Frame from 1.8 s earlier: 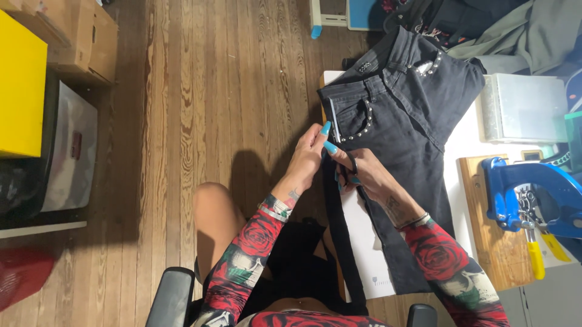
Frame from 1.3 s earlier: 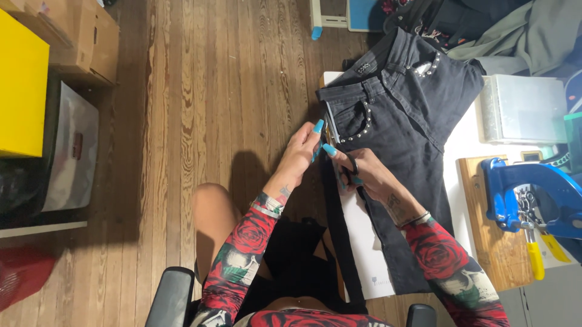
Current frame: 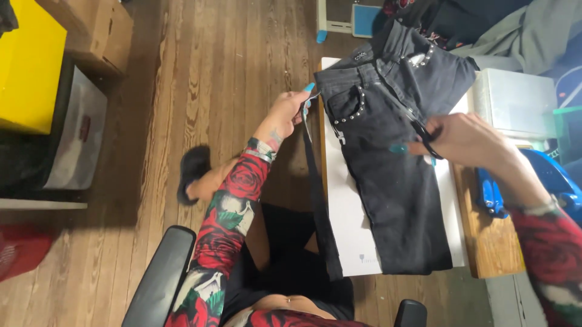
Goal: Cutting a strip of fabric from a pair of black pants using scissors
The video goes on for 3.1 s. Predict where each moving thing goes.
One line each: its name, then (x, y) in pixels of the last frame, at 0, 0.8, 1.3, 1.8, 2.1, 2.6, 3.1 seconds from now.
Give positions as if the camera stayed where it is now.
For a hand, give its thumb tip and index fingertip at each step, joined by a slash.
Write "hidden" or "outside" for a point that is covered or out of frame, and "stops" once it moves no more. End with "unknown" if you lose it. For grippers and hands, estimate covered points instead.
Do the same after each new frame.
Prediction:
black-handled scissors: (416, 125) (346, 75) (340, 74) (341, 75) (371, 55) (364, 161) outside
black fabric strip: (321, 204) (311, 192) (310, 188) (312, 189) (302, 188) (327, 164) (389, 219)
left hand: (311, 89)/(306, 97) (305, 99)/(294, 99) (308, 96)/(296, 95) (307, 98)/(295, 96) (276, 102)/(266, 97) (339, 89)/(317, 71) (349, 34)/(328, 19)
right hand: (403, 147)/(437, 149) (365, 74)/(358, 62) (354, 65)/(357, 66) (361, 65)/(360, 73) (391, 78)/(401, 57) (323, 182)/(308, 165) outside/(423, 325)

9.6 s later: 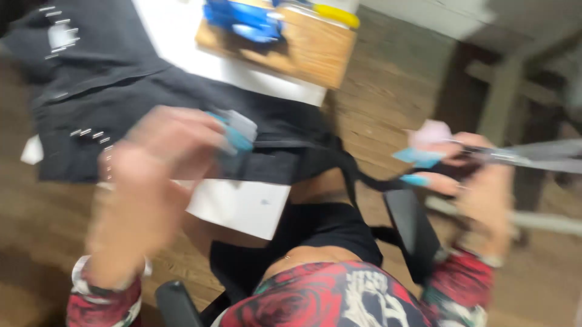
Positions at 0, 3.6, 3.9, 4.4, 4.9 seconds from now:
black studded pants: (150, 95) (144, 129) (139, 149) (114, 176) (148, 167)
right hand: (419, 179)/(453, 144) (261, 145)/(253, 144) (260, 171)/(242, 173) (261, 172)/(243, 173) (264, 181)/(241, 174)

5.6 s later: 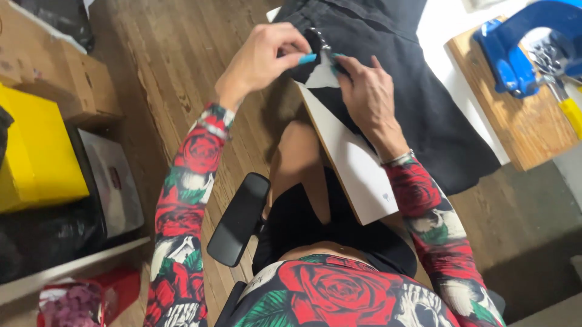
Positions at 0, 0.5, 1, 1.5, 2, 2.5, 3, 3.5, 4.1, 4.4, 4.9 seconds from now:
black studded pants: (405, 86) (388, 74) (394, 78) (395, 76) (390, 80) stops
left hand: (311, 57)/(307, 58) (309, 105)/(316, 88) (269, 60)/(260, 47) (274, 22)/(263, 34) (303, 76)/(318, 65) (296, 79)/(313, 68) (301, 62)/(306, 65) (303, 66)/(316, 62) (306, 75)/(311, 69) (312, 73)/(315, 66) (298, 66)/(319, 68)
right hand: (341, 76)/(339, 55) (335, 76)/(323, 55) (323, 98)/(316, 70) (329, 93)/(322, 77) (323, 97)/(323, 81) (332, 89)/(326, 82) (312, 91)/(328, 70) (328, 78)/(321, 69) (330, 93)/(320, 81) (383, 139)/(374, 124) (505, 232)/(511, 214)

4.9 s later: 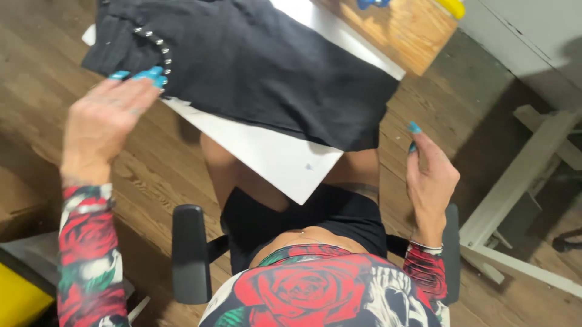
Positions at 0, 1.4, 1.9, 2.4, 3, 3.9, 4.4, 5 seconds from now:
black studded pants: (250, 68) (247, 78) (311, 84) (328, 108) (271, 76) (185, 70) outside (224, 92)
right hand: (416, 151)/(413, 133) (416, 138)/(422, 128) (554, 135)/(551, 136) outside/(581, 199) (519, 171)/(522, 172) (371, 81)/(395, 16) outside (401, 235)/(377, 214)

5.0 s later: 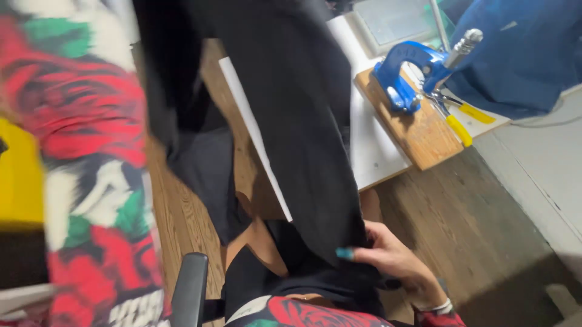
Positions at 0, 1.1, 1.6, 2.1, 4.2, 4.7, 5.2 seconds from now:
black studded pants: (273, 109) (323, 123) (319, 122) (317, 136) (289, 104) (295, 107) (317, 138)
left hand: (267, 58)/(266, 30) (337, 104)/(357, 89) unknown
right hand: (341, 250)/(331, 231) (364, 260)/(364, 261) (385, 277)/(386, 272) (344, 258)/(355, 258) (368, 228)/(365, 228) (373, 254)/(378, 253) (381, 270)/(391, 261)

